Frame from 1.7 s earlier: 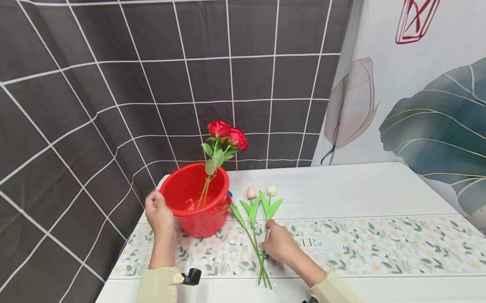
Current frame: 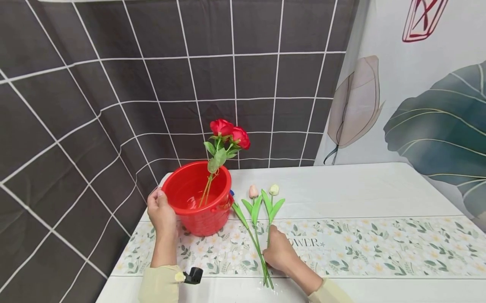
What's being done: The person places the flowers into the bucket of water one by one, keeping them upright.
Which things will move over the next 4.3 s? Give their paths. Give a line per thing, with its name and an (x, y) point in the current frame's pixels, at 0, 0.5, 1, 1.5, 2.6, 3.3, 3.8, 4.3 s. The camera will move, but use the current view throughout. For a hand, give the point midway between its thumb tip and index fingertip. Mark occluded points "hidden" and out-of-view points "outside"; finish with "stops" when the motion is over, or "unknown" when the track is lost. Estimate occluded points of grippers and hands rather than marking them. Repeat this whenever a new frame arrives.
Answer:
white tulip: (270, 221) (271, 221) (272, 218) (276, 206) (276, 180) (270, 169) (262, 159) (254, 154)
right hand: (271, 241) (274, 239) (274, 237) (277, 225) (275, 200) (268, 188) (258, 178) (250, 173)

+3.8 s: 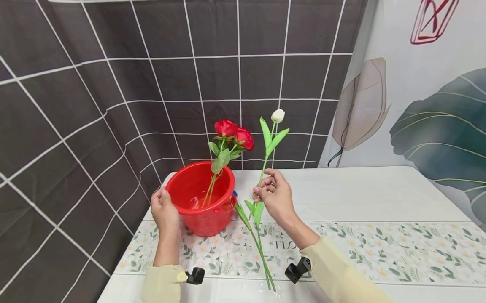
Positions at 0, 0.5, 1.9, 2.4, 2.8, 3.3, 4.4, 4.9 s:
white tulip: (266, 161) (258, 155) (242, 135) (227, 136) (224, 146) (225, 168) (223, 175) (223, 175)
right hand: (261, 180) (253, 174) (234, 156) (225, 162) (224, 169) (221, 182) (243, 180) (252, 196)

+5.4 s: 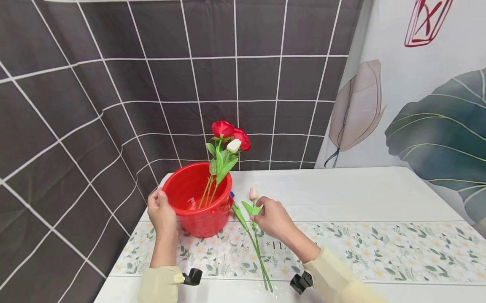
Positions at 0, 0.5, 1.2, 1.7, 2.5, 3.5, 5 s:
blue tulip: (248, 231) (248, 231) (248, 231) (248, 231) (251, 229) (253, 230) (254, 195)
right hand: (256, 214) (260, 229) (259, 239) (258, 240) (264, 240) (260, 244) (258, 212)

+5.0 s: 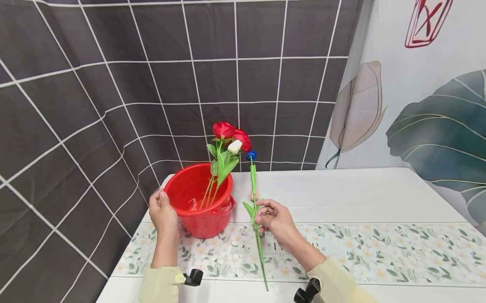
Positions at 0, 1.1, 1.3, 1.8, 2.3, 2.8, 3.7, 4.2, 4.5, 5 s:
blue tulip: (254, 195) (246, 165) (243, 160) (237, 152) (237, 143) (225, 147) (215, 169) stops
right hand: (259, 213) (246, 180) (243, 175) (235, 165) (232, 157) (222, 165) (217, 178) (234, 179) (244, 187) (254, 205)

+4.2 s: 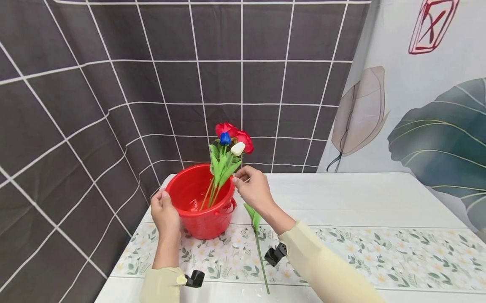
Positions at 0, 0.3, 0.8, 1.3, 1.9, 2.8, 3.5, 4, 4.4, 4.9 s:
pink tulip: (256, 231) (256, 231) (256, 231) (256, 231) (256, 231) (256, 230) (255, 227) (261, 220) (266, 200) (265, 183)
right hand: (237, 180) (247, 188) (256, 207) (260, 227) (260, 242) (262, 246) (261, 241) (263, 229) (267, 213) (266, 197)

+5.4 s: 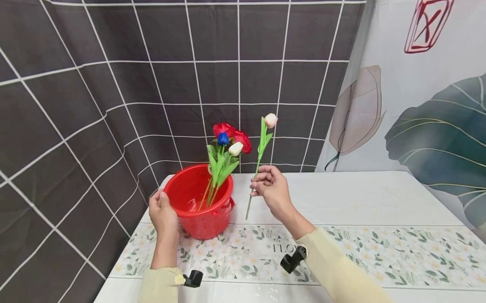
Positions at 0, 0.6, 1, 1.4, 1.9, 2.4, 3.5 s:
pink tulip: (258, 164) (249, 150) (245, 146) (245, 143) (231, 154) (226, 175) (227, 178)
right hand: (258, 177) (247, 160) (242, 157) (240, 156) (228, 170) (224, 183) (239, 184)

